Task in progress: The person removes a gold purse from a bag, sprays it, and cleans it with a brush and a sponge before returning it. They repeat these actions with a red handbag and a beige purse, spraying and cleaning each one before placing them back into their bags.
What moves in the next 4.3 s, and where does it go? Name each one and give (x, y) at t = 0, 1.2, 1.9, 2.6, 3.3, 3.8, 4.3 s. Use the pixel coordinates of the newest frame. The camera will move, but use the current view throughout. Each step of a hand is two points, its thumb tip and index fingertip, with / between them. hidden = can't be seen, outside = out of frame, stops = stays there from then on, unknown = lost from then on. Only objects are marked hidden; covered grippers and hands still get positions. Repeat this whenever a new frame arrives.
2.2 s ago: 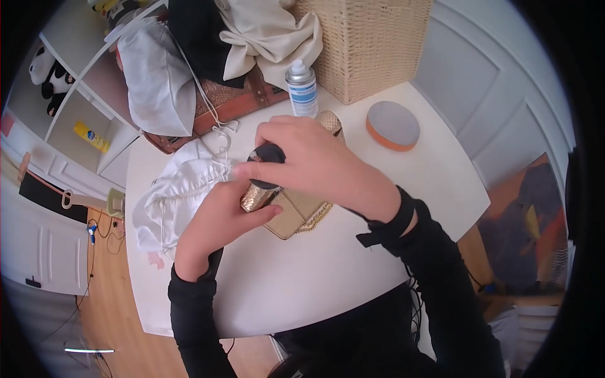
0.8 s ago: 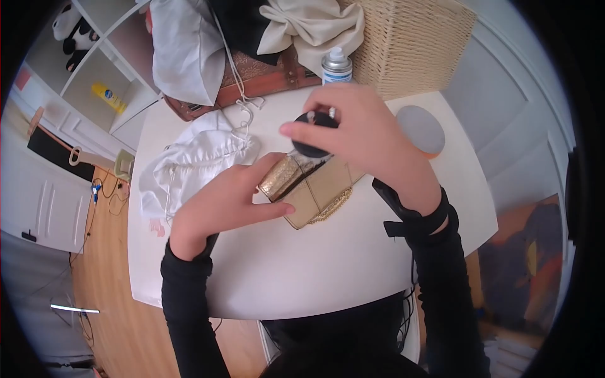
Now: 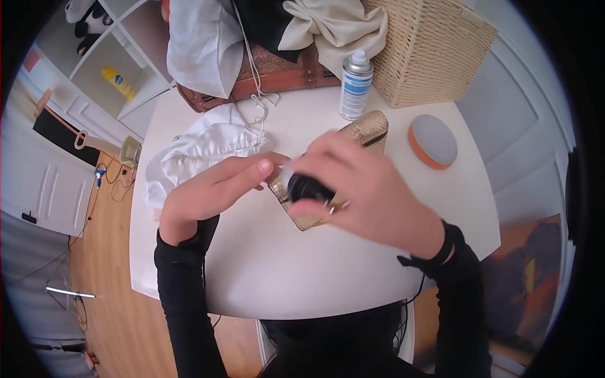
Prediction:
gold purse with chain strap: (331, 168) (330, 177) (330, 176) (337, 182) (319, 182) (323, 182) (362, 177)
round black brush with white bristles: (306, 186) (292, 218) (297, 221) (420, 126) (351, 216) (352, 216) (362, 206)
left hand: (273, 172)/(288, 164) (285, 169)/(297, 159) (286, 170)/(299, 158) (292, 199)/(310, 165) (263, 149)/(303, 150) (334, 218)/(334, 153) (325, 201)/(350, 153)
right hand: (301, 211)/(310, 178) (300, 239)/(298, 223) (301, 240)/(303, 225) (421, 134)/(429, 110) (354, 227)/(351, 210) (355, 230)/(354, 215) (362, 234)/(364, 209)

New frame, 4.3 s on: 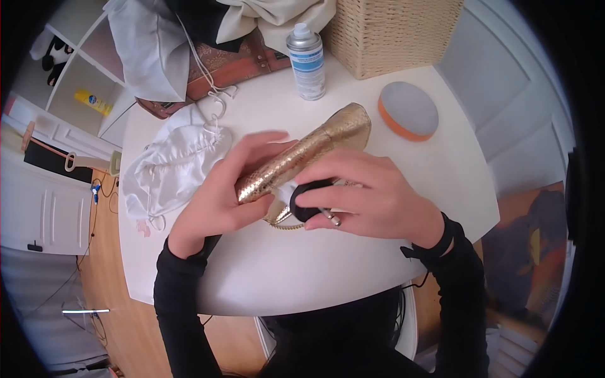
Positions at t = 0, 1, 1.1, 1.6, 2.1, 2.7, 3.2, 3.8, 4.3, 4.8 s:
gold purse with chain strap: (306, 164) (309, 155) (302, 161) (301, 162) (285, 160) (296, 162) (284, 153) (276, 157) (279, 166) (274, 200)
round black brush with white bristles: (306, 198) (276, 193) (331, 134) (378, 96) (286, 161) (272, 154) (264, 210) (322, 171) (308, 136) (333, 125)
left hand: (267, 197)/(288, 140) (271, 210)/(290, 145) (267, 206)/(288, 145) (270, 205)/(284, 145) (243, 164)/(256, 127) (233, 145)/(261, 130) (242, 159)/(248, 139) (238, 167)/(248, 143) (237, 165)/(247, 144) (223, 199)/(229, 174)
right hand: (314, 229)/(304, 203) (278, 219)/(276, 198) (326, 150)/(333, 126) (360, 100)/(374, 82) (293, 170)/(297, 133) (273, 179)/(274, 135) (272, 231)/(262, 201) (326, 187)/(320, 162) (309, 152)/(310, 118) (367, 94)/(381, 54)

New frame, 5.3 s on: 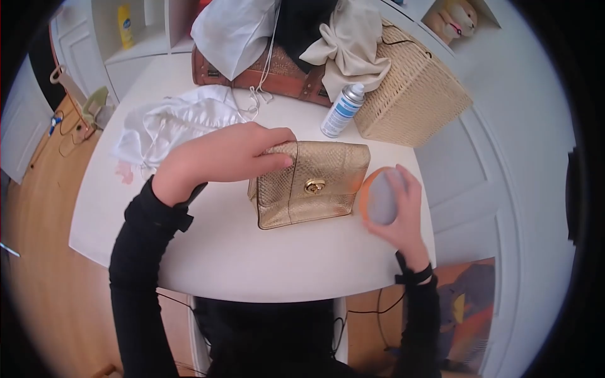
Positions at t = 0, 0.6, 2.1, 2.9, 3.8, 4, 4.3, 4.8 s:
round orange and gray sponge: (383, 197) (357, 207) (354, 207) (349, 189) (335, 173) (342, 150) (354, 140) (343, 146)
left hand: (289, 161)/(287, 151) (284, 157)/(271, 151) (291, 193)/(298, 155) (284, 187)/(294, 147) (283, 184)/(289, 144) (284, 187)/(289, 147) (290, 190)/(287, 154) (283, 191)/(287, 158)
right hand: (367, 220)/(387, 173) (347, 229)/(352, 193) (340, 233)/(349, 193) (341, 211)/(351, 171) (324, 195)/(338, 149) (323, 175)/(341, 130) (334, 159)/(352, 123) (324, 177)/(341, 130)

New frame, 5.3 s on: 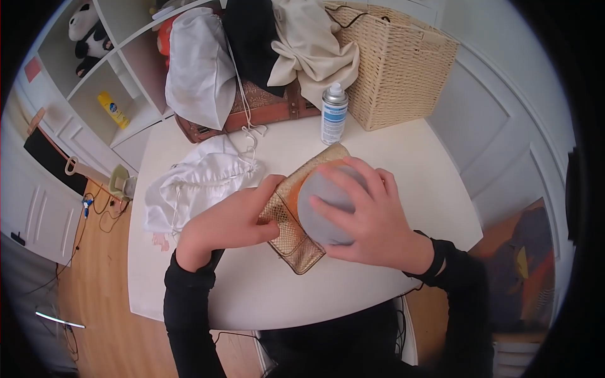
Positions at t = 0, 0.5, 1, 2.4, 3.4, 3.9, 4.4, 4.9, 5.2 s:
gold purse with chain strap: (310, 210) (318, 214) (317, 210) (330, 202) (312, 190) (316, 222) (329, 205) (341, 207) (343, 206)
round orange and gray sponge: (331, 203) (338, 264) (336, 260) (301, 224) (324, 253) (377, 194) (333, 244) (341, 195) (345, 180)
left hand: (272, 226)/(283, 186) (276, 235)/(291, 194) (278, 234)/(296, 190) (280, 259)/(296, 238) (286, 195)/(289, 175) (278, 205)/(290, 178) (324, 283)/(322, 221) (342, 256)/(311, 244) (345, 244)/(309, 241)
right hand: (334, 244)/(322, 205) (344, 300)/(322, 270) (336, 288)/(329, 249) (298, 264)/(284, 215) (330, 290)/(313, 250) (381, 223)/(370, 182) (345, 285)/(316, 240) (355, 233)/(324, 190) (353, 214)/(327, 170)

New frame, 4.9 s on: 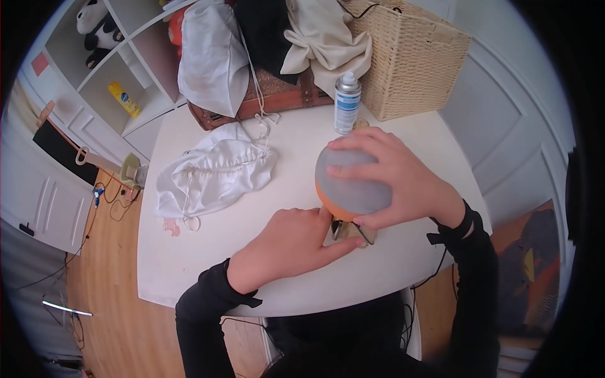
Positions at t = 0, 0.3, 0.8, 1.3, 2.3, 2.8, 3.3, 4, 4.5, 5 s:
gold purse with chain strap: (354, 194) (356, 193) (338, 179) (348, 184) (346, 176) (349, 181) (346, 182) (322, 214) (346, 208) (333, 209)
round orange and gray sponge: (354, 180) (358, 166) (364, 182) (373, 147) (366, 192) (384, 187) (417, 162) (422, 147) stops
left hand: (353, 243)/(323, 231) (356, 231)/(321, 227) (321, 210)/(312, 189) (322, 211)/(328, 165) (322, 189)/(321, 161) (324, 192)/(324, 163) (318, 190)/(317, 162) (288, 222)/(299, 192) (310, 219)/(322, 200) (231, 200)/(229, 177)
right hand: (366, 220)/(336, 174) (365, 201)/(340, 155) (355, 220)/(346, 175) (366, 206)/(345, 158) (365, 244)/(345, 206) (383, 237)/(365, 201) (411, 188)/(410, 152) (344, 199)/(329, 167) (352, 203)/(348, 176) (350, 202)/(351, 176)

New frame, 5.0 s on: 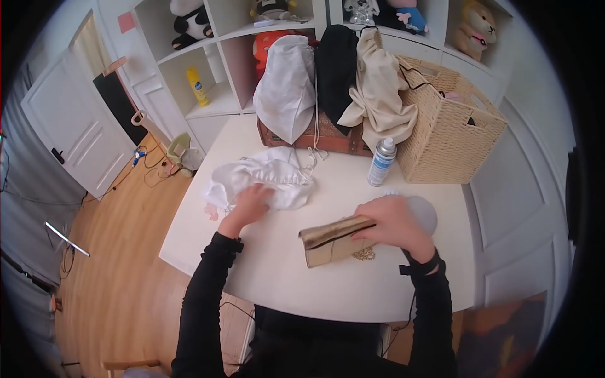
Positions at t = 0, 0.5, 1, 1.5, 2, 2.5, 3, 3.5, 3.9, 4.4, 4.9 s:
gold purse with chain strap: (342, 239) (353, 174) (362, 186) (350, 198) (412, 166) (342, 233) (358, 212) (402, 176) (352, 222) (347, 219) (388, 176)
white satin drawstring bag: (262, 182) (315, 205) (318, 184) stops
left hand: (269, 208)/(273, 190) (329, 211)/(339, 201) (337, 212)/(357, 185) (358, 213)/(370, 214) (352, 231)/(352, 231) (316, 200)/(319, 200) (322, 186)/(338, 174) (352, 223)/(346, 220) (332, 209)/(333, 203) (350, 203)/(351, 199) (324, 213)/(331, 198)
right hand: (355, 238)/(362, 220) (373, 187)/(392, 165) (381, 202)/(396, 178) (371, 196)/(380, 177) (426, 168)/(444, 160) (354, 233)/(356, 214) (388, 218)/(402, 188) (420, 181)/(436, 164) (363, 220)/(367, 200) (339, 228)/(347, 208) (397, 178)/(413, 160)

